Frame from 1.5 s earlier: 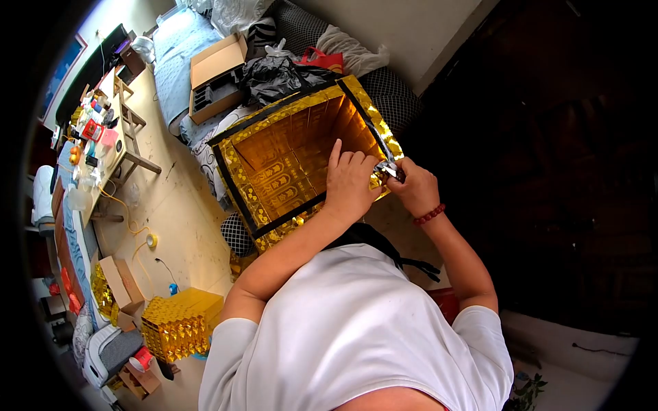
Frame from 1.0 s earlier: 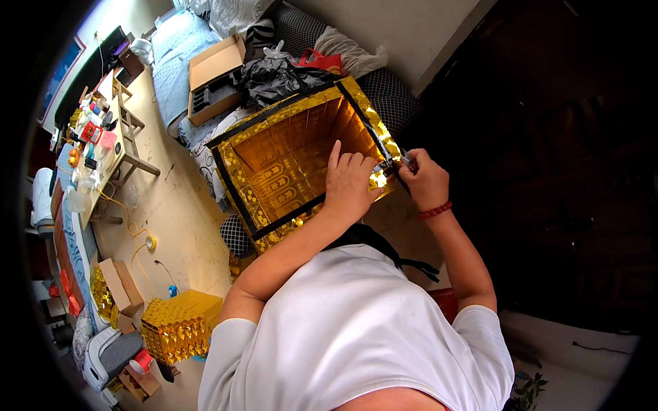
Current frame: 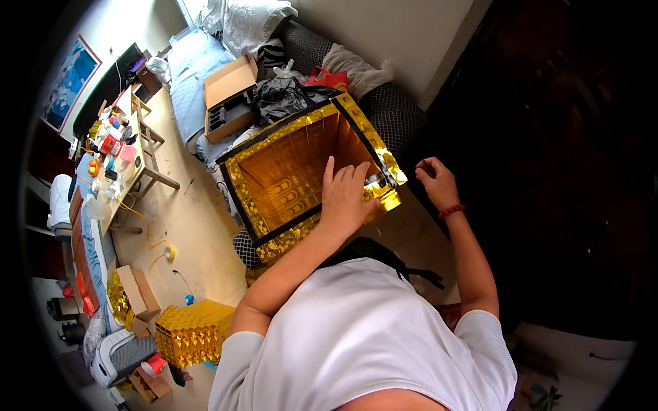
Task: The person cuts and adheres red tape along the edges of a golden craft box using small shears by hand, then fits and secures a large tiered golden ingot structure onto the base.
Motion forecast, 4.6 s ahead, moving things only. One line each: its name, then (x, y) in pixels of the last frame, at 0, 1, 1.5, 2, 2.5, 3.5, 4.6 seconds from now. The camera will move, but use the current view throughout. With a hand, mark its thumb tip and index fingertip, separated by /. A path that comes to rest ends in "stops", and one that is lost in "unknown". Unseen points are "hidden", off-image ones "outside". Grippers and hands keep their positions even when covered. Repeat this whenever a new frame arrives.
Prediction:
golden foil box with black-taped rim: (308, 175) (310, 178) (312, 175) (297, 191) (243, 328) outside outside
left hand: (376, 199)/(368, 164) (213, 192)/(209, 183) (217, 206)/(238, 195) (206, 269)/(217, 245) outside/(228, 401) outside outside
right hand: (421, 170)/(421, 167) (391, 157)/(388, 151) (392, 156)/(382, 139) (384, 168)/(366, 147) (259, 320)/(241, 312) outside outside

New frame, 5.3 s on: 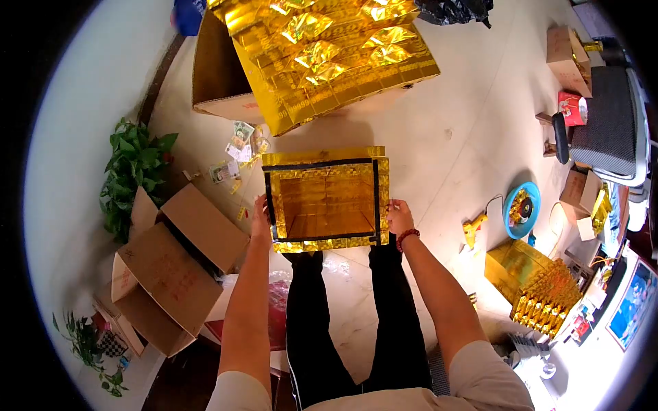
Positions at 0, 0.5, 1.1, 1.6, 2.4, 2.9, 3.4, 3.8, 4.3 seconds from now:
golden foil box with black-taped rim: (326, 200) (327, 196) (329, 186) (329, 186) (329, 186) (329, 186) (321, 180) stops
small metal shears: (392, 206) (398, 197) (443, 138) (394, 123) (385, 103) (412, 182) hidden hidden hidden
left hand: (255, 195)/(267, 192) (264, 191)/(268, 189) (247, 131)/(252, 129) (200, 52)/(215, 52) (188, 86)/(203, 77) (242, 203)/(247, 202) (266, 198)/(267, 193) (273, 202)/(275, 198) (273, 204)/(276, 201)
right hand: (386, 210)/(389, 201) (392, 201)/(391, 197) (420, 129)/(415, 126) (384, 107)/(375, 113) (372, 91)/(367, 96) (399, 176)/(399, 174) (397, 202)/(396, 201) (392, 195)/(392, 196) (397, 190)/(394, 189)

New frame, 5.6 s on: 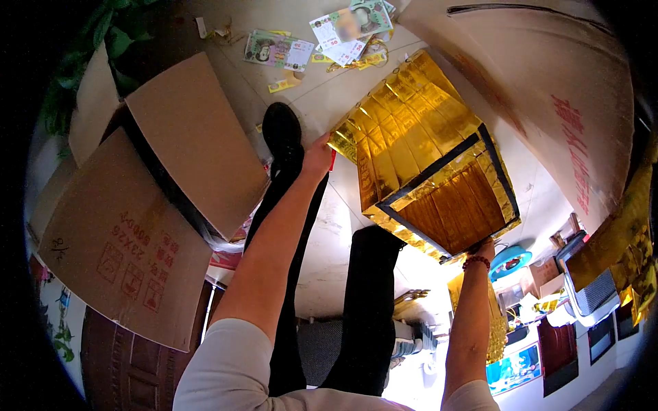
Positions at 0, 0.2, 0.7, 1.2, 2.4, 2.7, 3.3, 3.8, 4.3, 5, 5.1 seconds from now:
golden foil box with black-taped rim: (427, 161) (428, 164) (440, 185) stops
large tiered golden ingot structure: (620, 236) (620, 236) (620, 236) (620, 236) (638, 204) (639, 201) (632, 233) (487, 344) (411, 365) (385, 409) outside
small metal shears: hidden hidden (546, 277) (592, 286) hidden hidden hidden (556, 341) (499, 343) (484, 328) (484, 330)
left hand: (327, 145)/(330, 134) (317, 147)/(319, 135) (351, 29)/(363, 20) unknown
right hand: (486, 230)/(480, 225) (488, 230)/(482, 223) (551, 266)/(545, 252) (598, 278)/(593, 272) (583, 280)/(580, 277) (585, 277)/(582, 275) (577, 296)/(576, 297) (556, 341)/(557, 335) (497, 352)/(504, 327) (480, 340)/(479, 320) (481, 342)/(484, 320)

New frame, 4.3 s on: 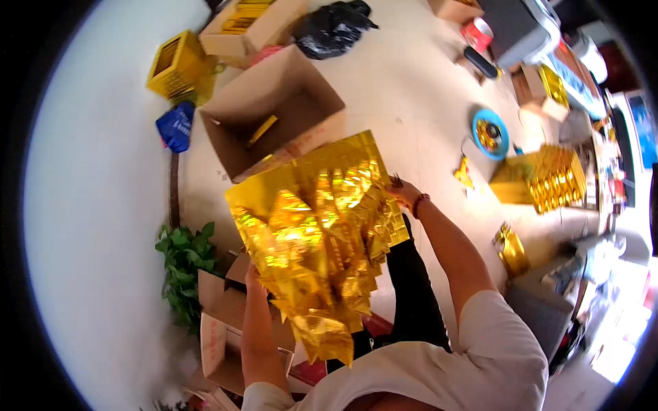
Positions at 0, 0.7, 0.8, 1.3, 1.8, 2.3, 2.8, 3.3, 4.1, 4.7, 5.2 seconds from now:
large tiered golden ingot structure: (317, 241) (345, 257) (345, 252) (319, 243) (320, 235) (286, 195) (252, 137) (253, 120) (267, 112) (279, 98) (287, 98)
small metal shears: (396, 182) (397, 192) (395, 192) (386, 198) (392, 197) (381, 147) (352, 99) (350, 94) (363, 90) (364, 94) (371, 95)
left hand: (254, 264)/(258, 257) (285, 300)/(287, 293) (284, 300)/(286, 293) (271, 307)/(273, 301) (260, 300)/(263, 295) (231, 256)/(235, 250) (224, 206)/(228, 202) (219, 203)/(223, 199) (227, 176)/(230, 174) (236, 170)/(236, 175) (232, 175)/(236, 177)
right hand: (385, 186)/(386, 177) (390, 198)/(390, 195) (390, 197)/(389, 192) (378, 202)/(378, 199) (384, 200)/(383, 194) (369, 153)/(368, 144) (342, 106)/(343, 107) (339, 100)/(338, 98) (351, 96)/(352, 90) (355, 98)/(355, 92) (362, 96)/(363, 104)

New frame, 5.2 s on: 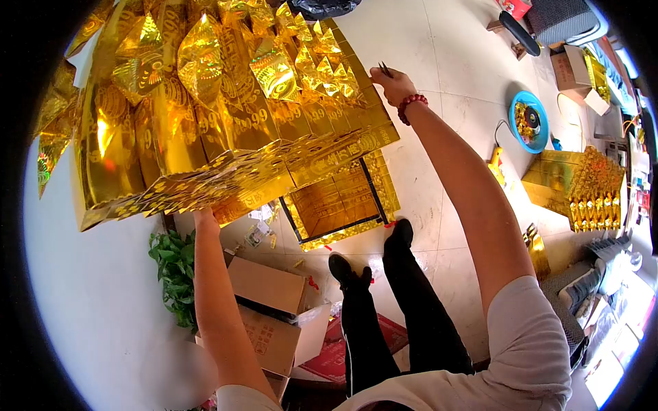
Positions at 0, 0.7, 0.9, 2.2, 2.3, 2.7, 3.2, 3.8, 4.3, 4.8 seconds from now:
golden foil box with black-taped rim: (337, 203) (337, 203) (335, 200) (436, 258) (460, 266) (550, 303) (601, 294) (643, 200) hidden hidden
large tiered golden ingot structure: (216, 108) (253, 109) stops
small metal shears: (386, 70) (395, 185) (384, 194) (490, 254) (507, 263) (577, 305) (605, 315) (650, 242) hidden hidden
left hand: (199, 192)/(205, 193) (265, 235)/(260, 233) (287, 218)/(278, 219) (363, 278)/(345, 263) (388, 285)/(368, 266) (502, 289)/(482, 258) (607, 266)/(590, 234) unknown
right hand: (371, 71)/(373, 82) (384, 189)/(392, 183) (377, 196)/(387, 186) (484, 257)/(482, 261) (501, 267)/(498, 269) (573, 310)/(564, 312) (604, 312)/(599, 306) (645, 250)/(643, 242) unknown

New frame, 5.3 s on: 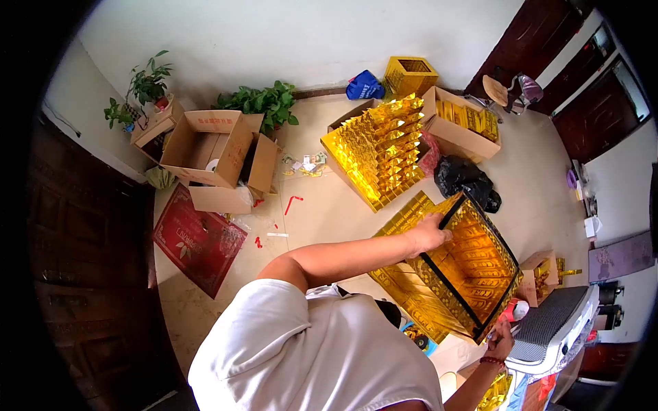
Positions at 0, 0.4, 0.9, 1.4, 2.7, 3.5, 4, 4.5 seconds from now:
golden foil box with black-taped rim: (454, 267) (454, 269) (459, 274) (454, 269) (202, 217) (189, 148) (196, 136) (193, 133)
small metal shears: hidden hidden (498, 335) hidden hidden (216, 76) (217, 75) (213, 81)
left hand: (449, 235)/(442, 217) (449, 237)/(440, 219) (456, 236)/(450, 223) (450, 233)/(443, 220) (106, 224)/(128, 207) (148, 197)/(154, 188) (161, 181)/(165, 176) (165, 177)/(166, 171)
right hand: (508, 321)/(504, 317) (506, 321)/(504, 316) (493, 332)/(495, 327) (504, 334)/(504, 327) (381, 134)/(382, 111) (209, 88)/(211, 82) (211, 86)/(210, 81) (210, 91)/(207, 88)

